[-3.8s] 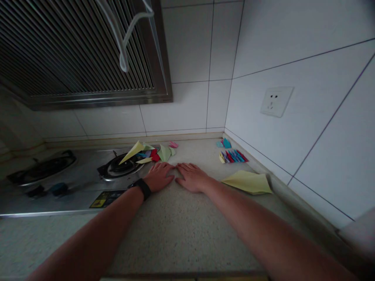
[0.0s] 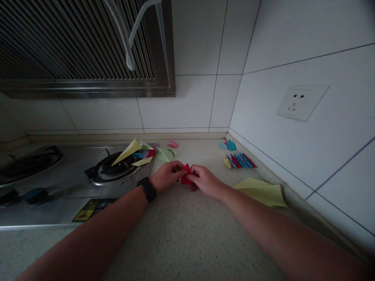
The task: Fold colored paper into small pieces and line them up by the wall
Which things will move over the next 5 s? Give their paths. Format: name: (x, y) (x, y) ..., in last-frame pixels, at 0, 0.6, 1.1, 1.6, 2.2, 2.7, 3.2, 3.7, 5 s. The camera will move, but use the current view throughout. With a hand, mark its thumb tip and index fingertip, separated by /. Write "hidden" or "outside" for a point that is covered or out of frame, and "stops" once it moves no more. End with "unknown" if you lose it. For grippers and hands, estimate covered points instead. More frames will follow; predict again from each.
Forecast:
small red origami piece: (186, 176) (186, 179) (183, 175) (183, 169) (185, 169) (187, 165) (185, 169) (181, 170) (185, 166)
left hand: (188, 172)/(187, 172) (186, 170)/(186, 171) (184, 163)/(182, 167) (180, 159)/(179, 164) (187, 171)/(191, 166) (186, 168)/(185, 170) (187, 172)/(187, 172) (187, 168)/(186, 171) (186, 168)/(186, 171)
right hand: (186, 177)/(188, 177) (185, 180)/(187, 179) (186, 178)/(185, 180) (187, 173)/(188, 178) (189, 168)/(188, 175) (192, 164)/(187, 174) (189, 169)/(189, 175) (187, 174)/(186, 177) (189, 171)/(190, 177)

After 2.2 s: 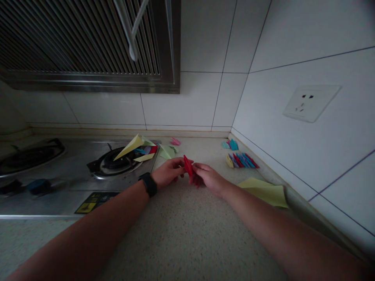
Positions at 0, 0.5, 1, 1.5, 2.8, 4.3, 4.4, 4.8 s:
small red origami piece: (188, 166) (190, 163) (188, 166) (184, 167) (188, 164) (208, 141) (216, 140) (226, 143)
left hand: (190, 168)/(193, 164) (189, 165)/(187, 167) (190, 169)/(189, 169) (190, 166)/(188, 169) (189, 166)/(188, 169) (208, 143)/(206, 144) (215, 142)/(213, 143) (226, 145)/(224, 145)
right hand: (192, 166)/(190, 173) (195, 162)/(189, 172) (191, 167)/(191, 173) (189, 172)/(188, 174) (191, 169)/(192, 174) (203, 157)/(205, 165) (206, 156)/(206, 165) (210, 154)/(206, 163)

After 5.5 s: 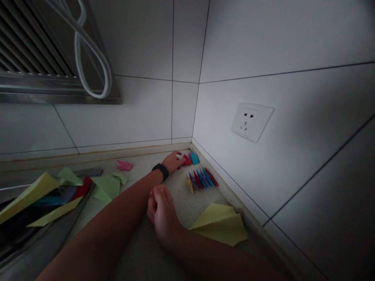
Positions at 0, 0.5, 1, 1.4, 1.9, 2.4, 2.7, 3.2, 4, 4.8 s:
left hand: (185, 160)/(182, 156) (185, 164)/(185, 162) (186, 167)/(188, 166) (186, 167)/(189, 165) (184, 165)/(188, 162) (184, 164)/(188, 160) (185, 166)/(189, 162) (185, 167)/(190, 163) (168, 159)/(173, 154) (115, 230)/(119, 224)
right hand: (154, 188)/(154, 196) (154, 190)/(154, 195) (150, 191)/(150, 198) (147, 193)/(146, 199) (149, 191)/(147, 199) (146, 193)/(145, 200) (145, 194)/(142, 202) (143, 195)/(139, 205) (141, 199)/(139, 213) (141, 201)/(142, 215)

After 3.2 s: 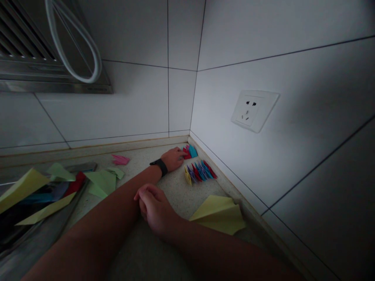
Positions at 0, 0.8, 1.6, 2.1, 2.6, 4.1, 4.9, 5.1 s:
light green paper airplane: (101, 182) (101, 182) (101, 182) (101, 182) (116, 189) (140, 189) (134, 185) (135, 185)
left hand: (183, 159)/(188, 155) (166, 151)/(171, 146) (112, 224)/(116, 218) (114, 201)/(111, 190) (101, 217)/(104, 202) (130, 223)/(132, 219) (121, 210)/(128, 205) (120, 210)/(128, 205)
right hand: (140, 189)/(137, 198) (139, 193)/(136, 207) (138, 195)/(140, 208) (135, 198)/(135, 209) (139, 195)/(137, 204) (138, 210)/(140, 205) (138, 213)/(137, 214) (139, 210)/(139, 211)

